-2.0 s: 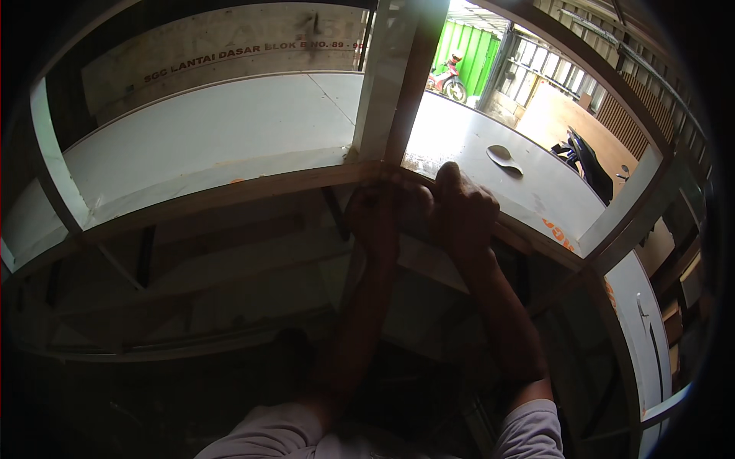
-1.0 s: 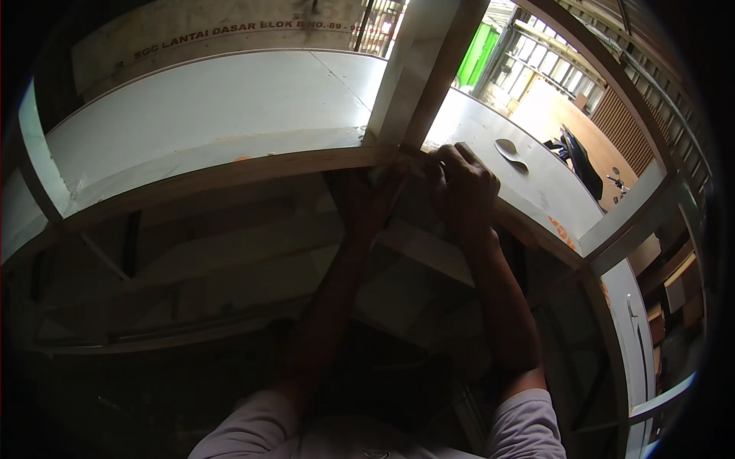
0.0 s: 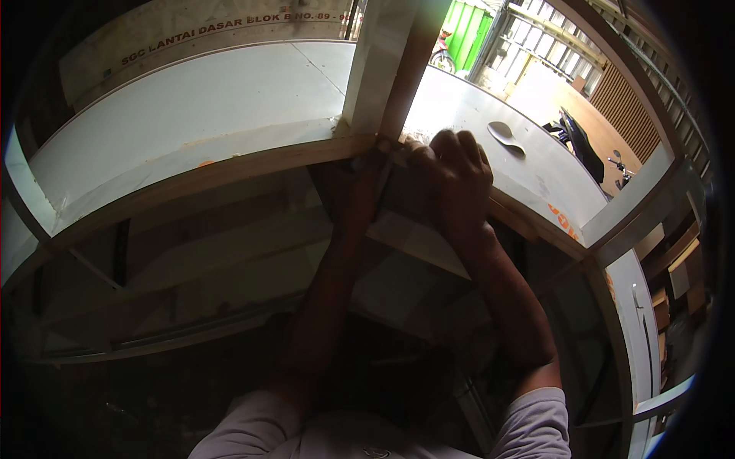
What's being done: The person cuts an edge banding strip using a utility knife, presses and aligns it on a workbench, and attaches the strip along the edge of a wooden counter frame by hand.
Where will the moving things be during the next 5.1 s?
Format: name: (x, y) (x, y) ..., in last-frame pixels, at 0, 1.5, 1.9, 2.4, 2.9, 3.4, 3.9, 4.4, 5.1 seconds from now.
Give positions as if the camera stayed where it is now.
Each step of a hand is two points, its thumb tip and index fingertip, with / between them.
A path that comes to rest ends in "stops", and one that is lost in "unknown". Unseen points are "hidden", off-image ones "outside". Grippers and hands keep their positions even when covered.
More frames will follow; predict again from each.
brown wood-grain edge banding strip: (411, 156) (500, 211) (485, 204) (474, 201) (448, 191) (459, 174) (458, 178) stops
left hand: (383, 146)/(359, 128) (311, 115)/(337, 109) (319, 123)/(338, 113) (377, 137)/(333, 126) (377, 135)/(331, 124) (377, 136)/(336, 123) (373, 168)/(333, 155) (428, 199)/(394, 151) (431, 198)/(392, 147)
right hand: (420, 158)/(419, 153) (393, 138)/(407, 132) (389, 142)/(412, 127) (398, 146)/(406, 142) (458, 205)/(469, 197) (470, 181)/(483, 191) (468, 183)/(480, 190) (466, 185)/(479, 192) (457, 180)/(476, 188)

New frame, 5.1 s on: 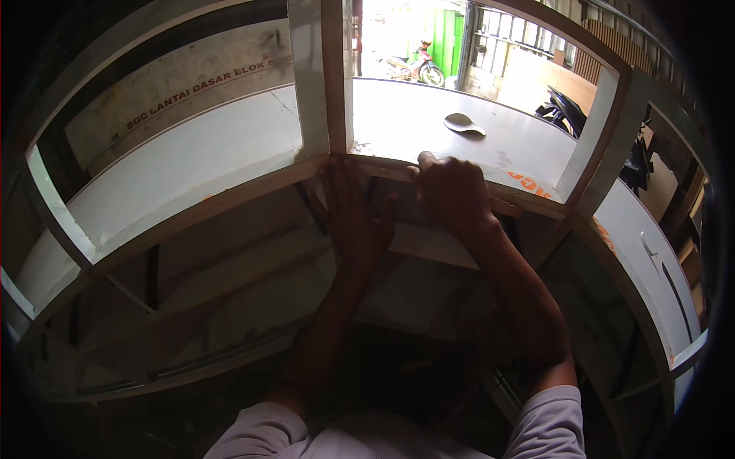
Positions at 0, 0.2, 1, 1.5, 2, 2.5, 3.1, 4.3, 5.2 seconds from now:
brown wood-grain edge banding strip: (407, 171) (405, 172) (482, 199) (494, 212) (481, 191) (470, 190) (472, 188) (464, 186) (487, 191)
right hand: (411, 173)/(431, 177) (411, 172)/(431, 176) (411, 188)/(424, 180) (534, 225)/(549, 241) (530, 201)/(541, 206) (530, 202)/(543, 213) (532, 199)/(544, 208) (490, 192)/(485, 180) (509, 197)/(511, 185)

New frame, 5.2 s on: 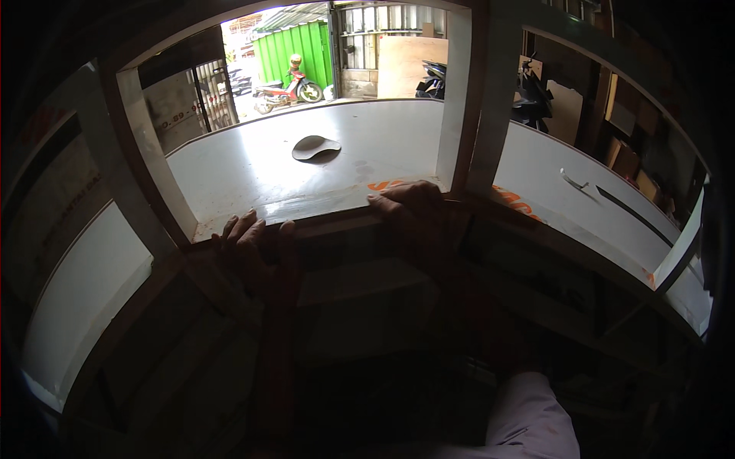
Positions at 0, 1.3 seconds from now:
brown wood-grain edge banding strip: (350, 217) (333, 220)
left hand: (290, 225)/(264, 225) (275, 233)/(268, 220)
right hand: (380, 211)/(375, 199) (404, 202)/(400, 191)

